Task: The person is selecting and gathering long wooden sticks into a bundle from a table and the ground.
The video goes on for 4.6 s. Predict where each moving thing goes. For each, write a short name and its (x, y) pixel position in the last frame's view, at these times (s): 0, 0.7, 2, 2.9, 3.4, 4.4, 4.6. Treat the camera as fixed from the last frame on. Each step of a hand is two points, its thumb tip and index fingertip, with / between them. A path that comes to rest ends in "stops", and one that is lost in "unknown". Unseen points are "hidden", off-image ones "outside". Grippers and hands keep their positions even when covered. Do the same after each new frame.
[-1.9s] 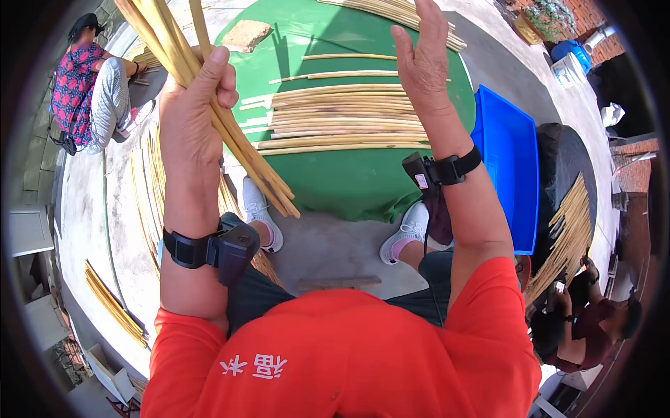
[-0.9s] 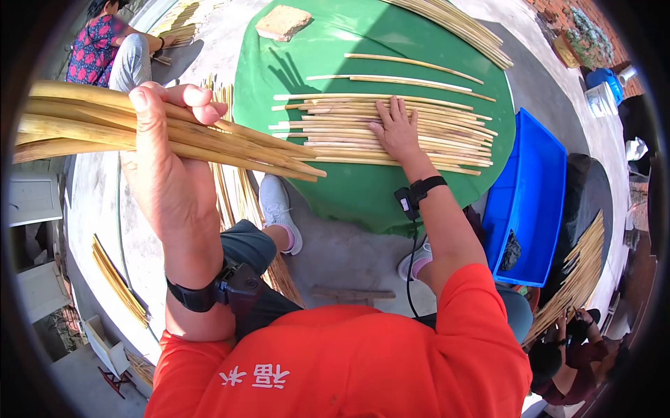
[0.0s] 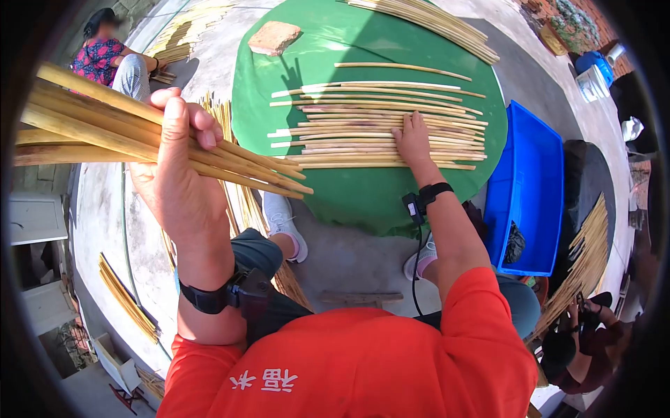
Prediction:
thick bundle of wooden sticks: (152, 134) (169, 133) (148, 149) (146, 143) (160, 129) (219, 105) (229, 110)
row of loose wooden sticks: (379, 131) (385, 131) (381, 135) (374, 129) (382, 130) (402, 139) (397, 131)
left hand: (176, 100)/(175, 92) (183, 90)/(186, 86) (149, 103)/(147, 93) (151, 105)/(149, 95) (159, 99)/(173, 87) (257, 83)/(259, 79) (253, 79)/(270, 81)
right hand: (397, 123)/(407, 111) (416, 134)/(425, 122) (401, 155)/(401, 151) (386, 99)/(386, 97) (386, 105)/(389, 101) (394, 133)/(410, 112) (399, 135)/(414, 118)

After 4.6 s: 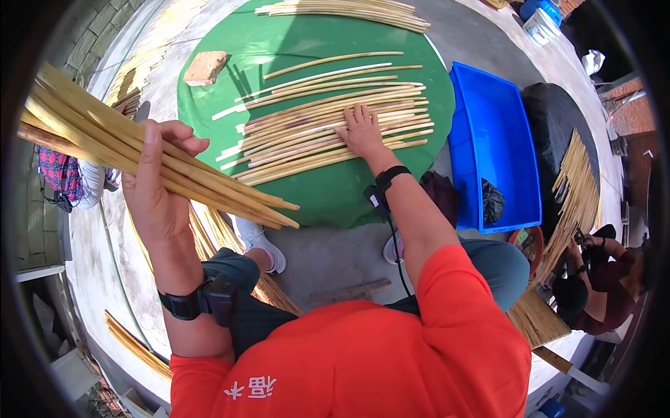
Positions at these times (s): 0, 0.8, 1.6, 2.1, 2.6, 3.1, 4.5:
thick bundle of wooden sticks: (141, 154) (130, 172) (122, 175) (116, 177) (108, 185) (120, 175) (113, 181)
row of loose wooden sticks: (330, 123) (310, 127) stops
tan wooden stick: hidden (338, 111) (320, 120) (303, 94) (297, 100) (317, 45) hidden
left hand: (151, 125)/(166, 121) (109, 142)/(122, 139) (113, 142)/(120, 140) (116, 139)/(119, 138) (105, 148)/(108, 143) (118, 138)/(122, 129) (107, 146)/(103, 147)
right hand: (336, 126)/(348, 106) (407, 102)/(408, 96) (400, 108)/(403, 102) (396, 108)/(411, 119) (384, 112)/(378, 100) (360, 92)/(364, 103) (367, 149)/(370, 132)

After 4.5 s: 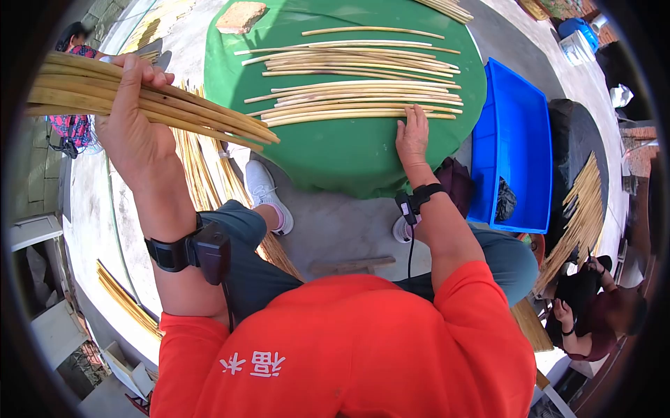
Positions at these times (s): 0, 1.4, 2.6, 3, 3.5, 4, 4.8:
thick bundle of wooden sticks: (134, 96) (156, 87) (483, 90) (531, 134) (569, 131) outside (173, 88)
left hand: (138, 55)/(132, 57) (158, 50)/(162, 51) (401, 168)/(400, 134) (410, 180)/(404, 152) (401, 176)/(397, 143) outside (192, 94)/(192, 99)
right hand: (398, 121)/(405, 104) (345, 81)/(351, 72) (470, 34)/(471, 39) (540, 57)/(537, 70) (592, 63)/(584, 65) (521, 131)/(508, 115) (414, 107)/(411, 108)

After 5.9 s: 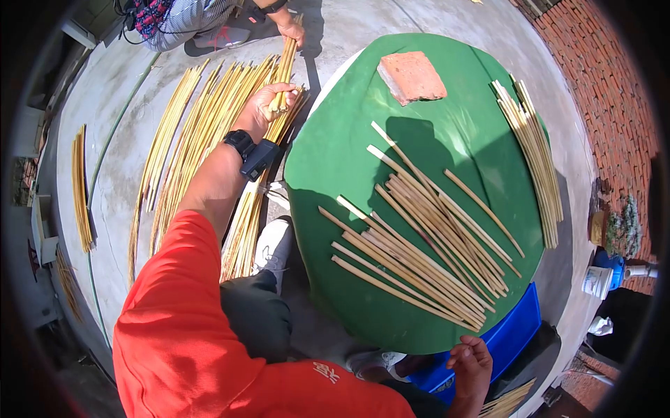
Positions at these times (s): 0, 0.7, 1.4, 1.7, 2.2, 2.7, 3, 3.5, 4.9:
thick bundle of wooden sticks: (285, 71) (289, 10) hidden hidden hidden hidden hidden hidden hidden
row of loose wooden sticks: (424, 246) (424, 246) (444, 260) (442, 260) (440, 265) (438, 261) (442, 265) (441, 263) hidden
left hand: (292, 83)/(296, 86) (332, 95)/(348, 92) (435, 215)/(443, 209) (437, 222)/(439, 222) (449, 254)/(449, 252) (459, 214)/(481, 192) (451, 224)/(462, 224) (453, 252)/(468, 233) unknown
right hand: (468, 345)/(466, 335) (459, 387)/(460, 374) outside outside outside outside outside outside outside

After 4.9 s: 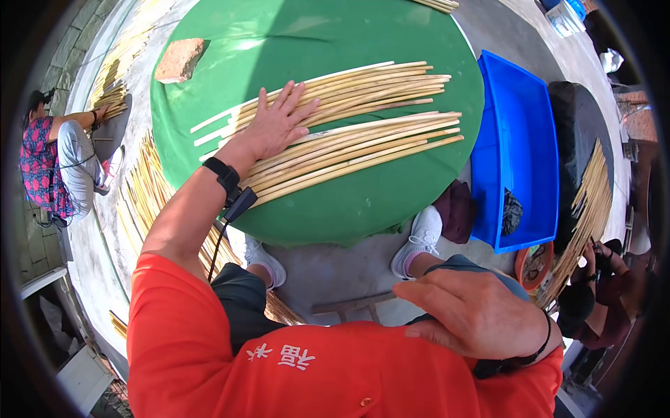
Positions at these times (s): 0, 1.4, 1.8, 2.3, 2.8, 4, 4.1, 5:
long pale wooden stick: hidden hidden (357, 136) (349, 137) (344, 140) (604, 193) (593, 274) (81, 277)
right hand: (420, 330)/(411, 286) (417, 326)/(410, 287) (417, 326)/(408, 291) (415, 328)/(404, 288) (416, 326)/(406, 286) (553, 305)/(536, 289) (545, 374)/(525, 344) (352, 178)/(356, 166)

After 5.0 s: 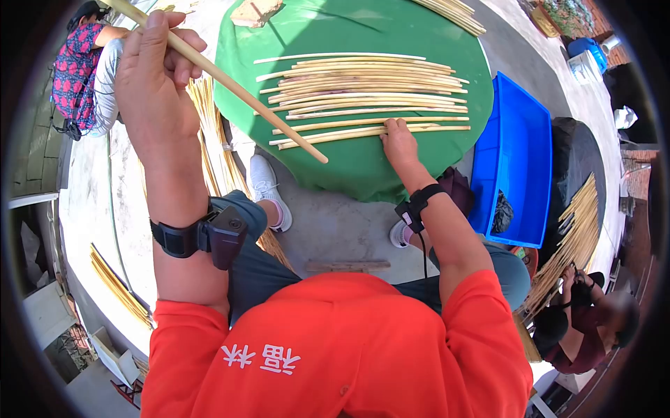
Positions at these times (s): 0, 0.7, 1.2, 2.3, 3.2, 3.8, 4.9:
long pale wooden stick: (194, 56) (198, 65) (204, 60) (257, 42) (197, 60) (168, 76) (173, 70)
brown-streaked wooden stick: hidden (366, 108) (371, 107) (274, 86) (203, 51) (172, 68) (177, 61)
left hand: (154, 17)/(186, 11) (170, 21)/(196, 17) (183, 18)/(209, 15) (270, 33)/(302, 23) (176, 31)/(199, 22) (139, 44)/(159, 35) (155, 36)/(176, 29)
right hand: (381, 131)/(387, 122) (374, 109)/(375, 108) (374, 110)/(377, 108) (291, 155)/(272, 139) (295, 133)/(291, 121) (367, 114)/(376, 96) (358, 96)/(368, 77)

